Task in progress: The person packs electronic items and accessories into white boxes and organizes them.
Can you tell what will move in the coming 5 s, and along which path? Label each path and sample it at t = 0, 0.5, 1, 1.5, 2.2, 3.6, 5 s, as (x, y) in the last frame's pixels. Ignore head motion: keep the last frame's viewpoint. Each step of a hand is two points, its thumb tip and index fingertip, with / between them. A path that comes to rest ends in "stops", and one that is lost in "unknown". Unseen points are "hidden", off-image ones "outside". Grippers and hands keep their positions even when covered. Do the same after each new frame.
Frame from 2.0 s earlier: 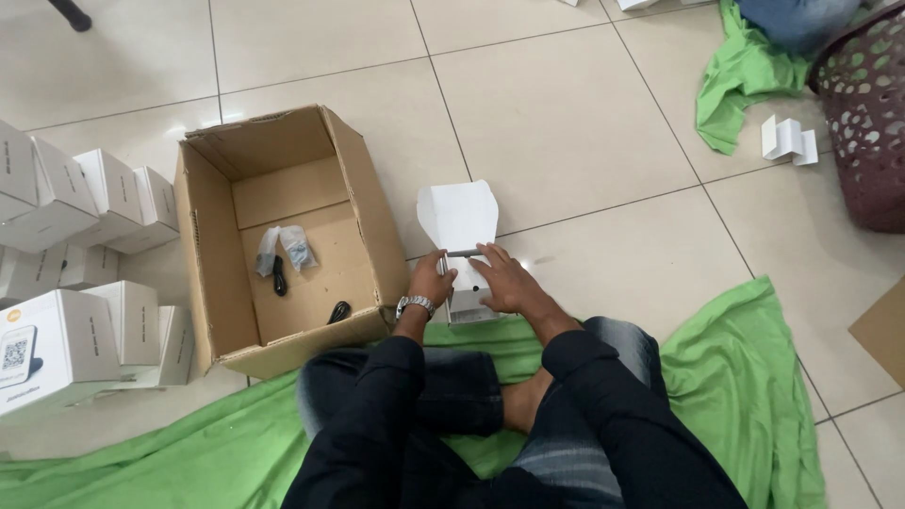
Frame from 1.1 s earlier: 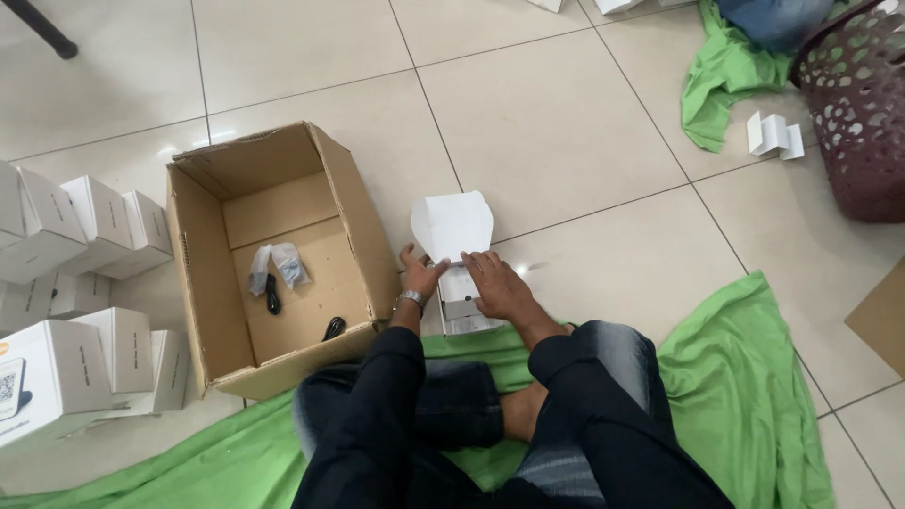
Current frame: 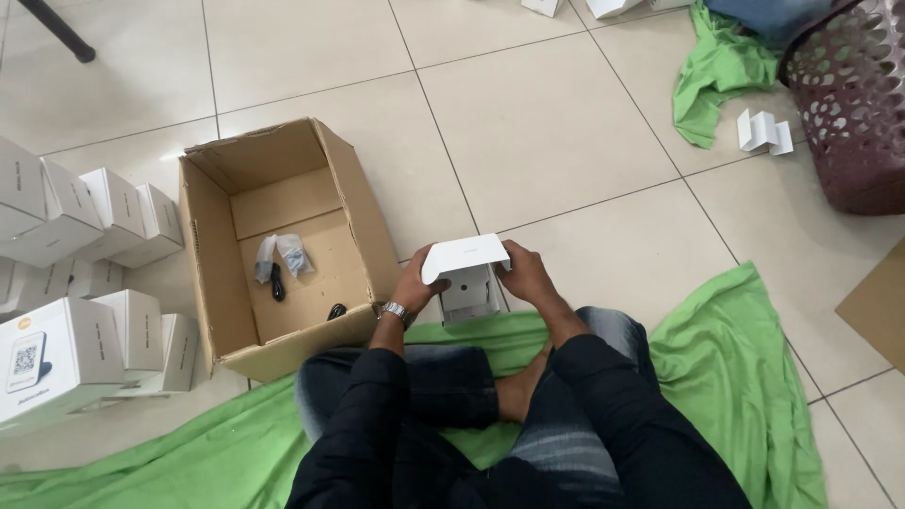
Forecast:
white product box with QR picture: (467, 280) (468, 281) (465, 290) (469, 295) (472, 298) (459, 267) (457, 259)
left hand: (450, 286)/(437, 245) (451, 287)/(437, 245) (431, 326)/(423, 280) (463, 334)/(448, 319) (454, 327)/(445, 311) (436, 265)/(426, 257) (423, 233)/(430, 272)
right hand: (495, 264)/(498, 245) (489, 274)/(495, 248) (515, 303)/(505, 269) (493, 299)/(500, 303) (495, 313)/(499, 305) (494, 255)/(494, 245) (468, 228)/(473, 237)

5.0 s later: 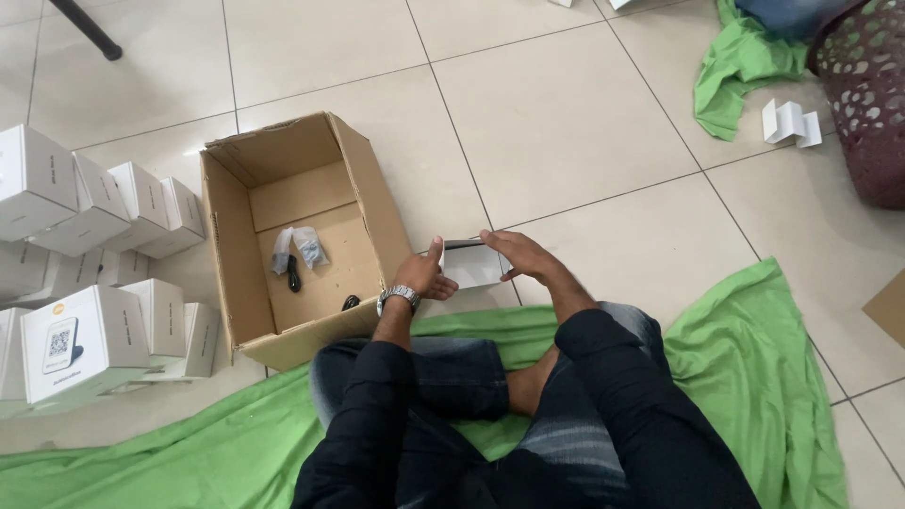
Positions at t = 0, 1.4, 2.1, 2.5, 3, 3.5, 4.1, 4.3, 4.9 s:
white product box with QR picture: (471, 263) (461, 273) (463, 290) (463, 266) (37, 361) (8, 355) stops
white product box with QR picture: hidden hidden hidden hidden (579, 205) (597, 284) (505, 315) (499, 334) (498, 314)
left hand: (437, 235)/(443, 275) (433, 245)/(437, 260) (441, 291)/(431, 269) (425, 301)/(418, 293) outside/(1, 442) (313, 355)/(308, 332) (498, 324)/(466, 299) (464, 334)/(461, 314) (453, 331)/(446, 321)
right hand: (482, 231)/(487, 239) (466, 242)/(475, 248) (483, 280)/(485, 265) (470, 316)/(496, 257) (378, 408)/(353, 374) (585, 299)/(639, 253) (508, 312)/(543, 278) (518, 294)/(523, 290) (521, 287)/(528, 264)

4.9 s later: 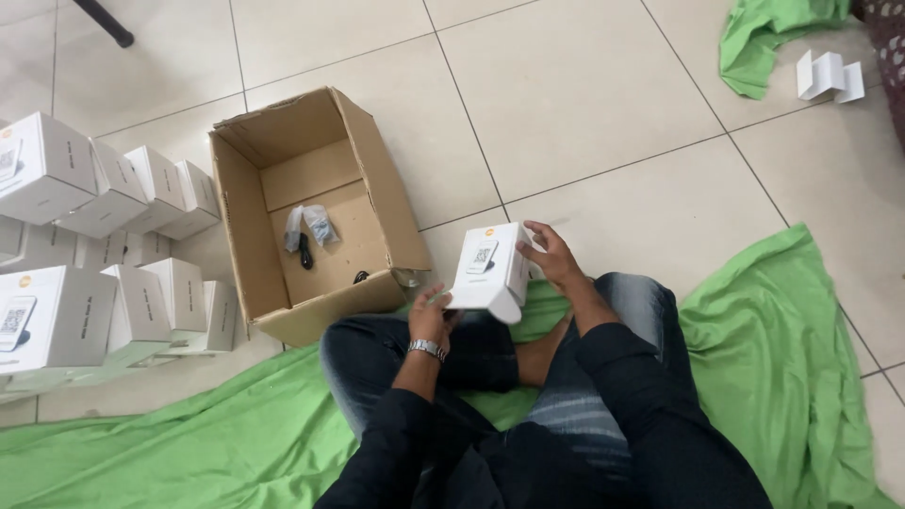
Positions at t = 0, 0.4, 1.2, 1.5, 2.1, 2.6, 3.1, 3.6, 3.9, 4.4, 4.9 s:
white product box with QR picture: (489, 271) (480, 260) (477, 263) (479, 267) (474, 266) (480, 265) (462, 244) stops
white cardboard insert with hole: hidden hidden (478, 260) (478, 260) (473, 263) (483, 224) (531, 235) stops
coiled black cable: (305, 253) (305, 253) (305, 253) (305, 253) (305, 253) (305, 253) (305, 253) (301, 247) (298, 243) (450, 277) (462, 252)
adapter in clear plastic bag: (293, 230) (293, 230) (293, 230) (293, 230) (293, 230) (293, 230) (293, 230) (287, 225) (285, 225) (423, 243) (441, 285)
left hand: (450, 292)/(443, 284) (434, 258)/(441, 256) (460, 267)/(452, 246) (470, 293)/(452, 258) (478, 306)/(450, 259) (473, 301)/(449, 257) (425, 264)/(419, 249) (298, 246)/(298, 232) (305, 240)/(300, 225) (432, 289)/(433, 265) (437, 322)/(441, 317)
right hand: (514, 248)/(522, 226) (504, 270)/(510, 242) (495, 272)/(509, 249) (503, 261)/(509, 256) (495, 270)/(473, 238) (501, 252)/(503, 206) (516, 252)/(557, 232) (530, 235)/(546, 218) (531, 226)/(541, 214) (442, 277)/(437, 266) (474, 254)/(469, 232)

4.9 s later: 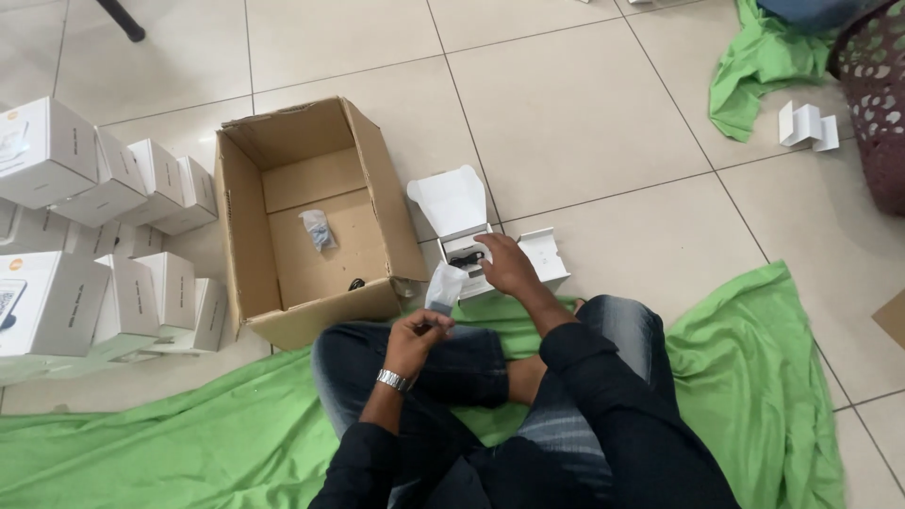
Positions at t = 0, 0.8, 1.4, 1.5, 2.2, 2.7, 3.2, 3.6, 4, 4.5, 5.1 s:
white product box with QR picture: (468, 260) (468, 260) (468, 260) (468, 245) (464, 246) (473, 254) (470, 252) (476, 250) (480, 251) (476, 238) (476, 236)
white cardboard insert with hole: (542, 257) (542, 257) (542, 257) (542, 257) (542, 257) (534, 243) (508, 246) (476, 241) stops
adapter in clear plastic bag: (444, 290) (458, 311) (479, 259) (474, 253) (465, 242) (470, 249) hidden hidden hidden hidden hidden
left hand: (441, 325)/(445, 320) (466, 326)/(460, 299) (480, 278)/(470, 265) (468, 267)/(459, 253) (456, 259)/(453, 258) (459, 265)/(452, 259) (472, 255)/(474, 199) (460, 265)/(452, 223) (464, 267)/(450, 227) (461, 245)/(451, 221) (457, 239)/(436, 215)
right hand: (481, 260)/(477, 238) (477, 312)/(464, 294) (484, 269)/(479, 246) (479, 262)/(472, 238) (475, 244)/(462, 229) (521, 265)/(561, 219) (536, 270)/(529, 222) (498, 254)/(481, 214) (499, 248)/(479, 218) (507, 235)/(485, 195) (506, 230)/(500, 206)

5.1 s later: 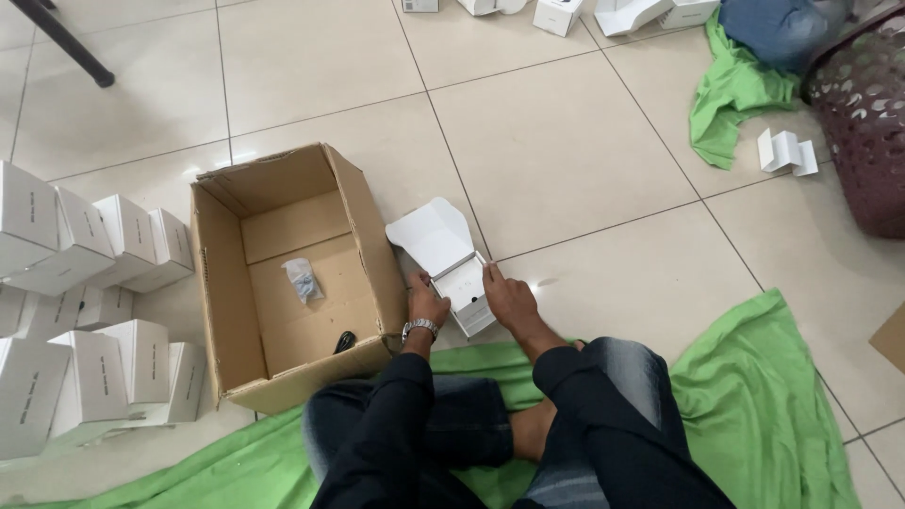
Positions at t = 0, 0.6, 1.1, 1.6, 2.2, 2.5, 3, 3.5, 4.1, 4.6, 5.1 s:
white product box with QR picture: (465, 293) (466, 296) (471, 299) (475, 305) (482, 305) (476, 315) (477, 321) (476, 322) (471, 320) (478, 323) (461, 320)
left hand: (446, 296)/(423, 272) (429, 236)/(421, 244) (450, 303)/(441, 265) (462, 305)/(447, 269) (441, 354)/(414, 312) (463, 326)/(449, 321) (468, 344)/(461, 353) (469, 351)/(461, 351) (467, 353)/(440, 327) (469, 329)/(447, 306) (435, 342)/(431, 332)
right hand: (497, 287)/(489, 263) (504, 308)/(487, 278) (498, 293)/(518, 291) (499, 295)/(511, 286) (544, 322)/(540, 298) (507, 306)/(515, 307) (506, 330)/(511, 321) (507, 335)/(505, 321) (502, 339)/(498, 319) (502, 316)/(502, 290) (489, 320)/(490, 303)

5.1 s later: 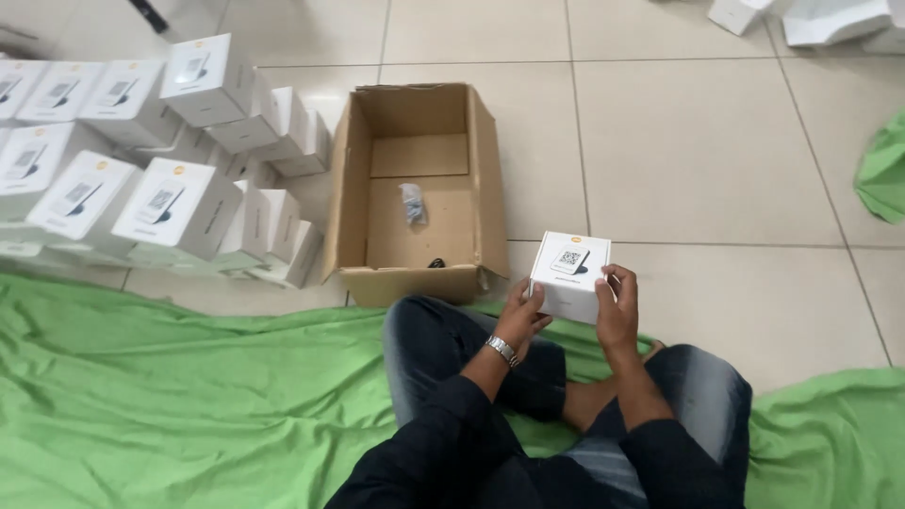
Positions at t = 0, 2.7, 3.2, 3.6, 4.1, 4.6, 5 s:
white product box with QR picture: (570, 276) (319, 209) stops
large open brown cardboard carton: (417, 198) (417, 198) (428, 169) (438, 177) stops
right hand: (600, 281)/(605, 268) (559, 290)/(564, 242) (487, 272)/(483, 241) (609, 297)/(611, 270) (743, 317)/(745, 308) (720, 315)/(729, 305) (776, 257)/(820, 254)

